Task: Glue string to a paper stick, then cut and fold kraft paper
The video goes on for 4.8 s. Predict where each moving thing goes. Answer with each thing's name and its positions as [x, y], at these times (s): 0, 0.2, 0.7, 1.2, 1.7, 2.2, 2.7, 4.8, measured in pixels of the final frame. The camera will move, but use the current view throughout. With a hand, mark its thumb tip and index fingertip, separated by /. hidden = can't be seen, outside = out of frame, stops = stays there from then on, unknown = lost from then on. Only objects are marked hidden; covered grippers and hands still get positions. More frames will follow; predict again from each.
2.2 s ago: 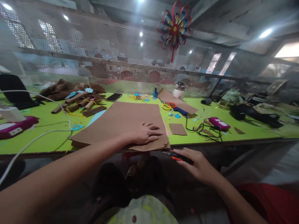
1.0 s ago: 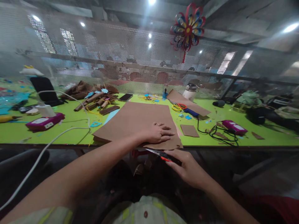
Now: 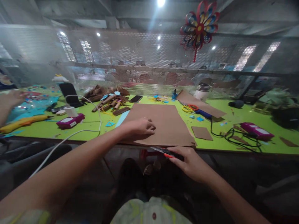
orange and black utility knife: [168, 154] [172, 153] [173, 154] [169, 153] [162, 152] [156, 153] [156, 154] [201, 118]
left hand: [155, 132]/[156, 131] [146, 134]/[149, 130] [146, 136]/[149, 129] [146, 136]/[150, 129] [146, 136]/[150, 129] [147, 136]/[150, 129] [146, 139]/[150, 129] [150, 152]/[156, 134]
right hand: [171, 159]/[165, 151] [175, 157]/[168, 151] [175, 159]/[169, 153] [170, 158]/[164, 152] [164, 158]/[159, 152] [159, 159]/[152, 152] [158, 161]/[151, 153] [202, 121]/[203, 118]

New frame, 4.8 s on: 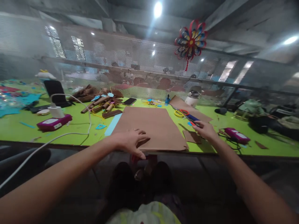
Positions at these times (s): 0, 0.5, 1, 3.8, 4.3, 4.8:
orange and black utility knife: [192, 123] [180, 122] [183, 123] hidden hidden hidden
large brown kraft paper sheets: [147, 128] [147, 120] [148, 129] [152, 126] [148, 130] [150, 131]
left hand: [144, 156]/[149, 138] [142, 133]/[140, 139] [142, 150]/[145, 139] [150, 150]/[152, 145] [173, 150]/[180, 157] [152, 128]/[153, 125]
right hand: [192, 126]/[193, 123] [184, 124]/[183, 120] [184, 120]/[183, 121] [175, 120]/[169, 116] [170, 121]/[168, 121] [173, 120]/[170, 121]

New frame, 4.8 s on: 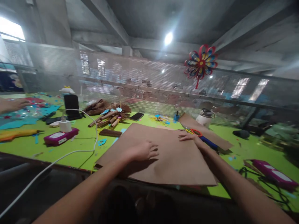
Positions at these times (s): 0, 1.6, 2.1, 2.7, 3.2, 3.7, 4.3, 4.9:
left hand: [161, 153]/[161, 148] [141, 171]/[144, 163] [127, 159]/[124, 163] [113, 169]/[119, 161] [112, 172]/[118, 165] [110, 170]/[115, 163] [105, 169]/[113, 160] [111, 161]/[113, 162]
right hand: [185, 142]/[181, 143] [185, 175]/[185, 182] [189, 171]/[189, 174] [195, 184]/[189, 184] [199, 187]/[194, 186] [199, 188]/[193, 184] [208, 190]/[201, 182] [207, 190]/[203, 187]

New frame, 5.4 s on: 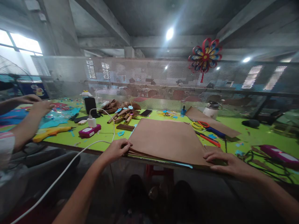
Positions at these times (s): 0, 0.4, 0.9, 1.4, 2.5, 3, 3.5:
large brown kraft paper sheets: [165, 140] [165, 137] [165, 136] [166, 135] [163, 133] [164, 137] [161, 141]
left hand: [131, 145]/[132, 147] [134, 144]/[132, 146] [133, 145]/[132, 147] [137, 147]/[135, 145] [133, 131]/[131, 128] [134, 132]/[133, 132] unknown
right hand: [212, 167]/[207, 164] [213, 163]/[212, 164] [212, 159]/[215, 162] [207, 150]/[212, 154] [205, 142]/[204, 147] [204, 141]/[205, 147] [204, 144]/[204, 149]

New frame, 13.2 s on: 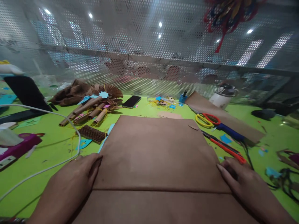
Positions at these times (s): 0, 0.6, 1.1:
left hand: [97, 163]/[103, 161] [102, 167]/[120, 156] [126, 166]/[127, 159]

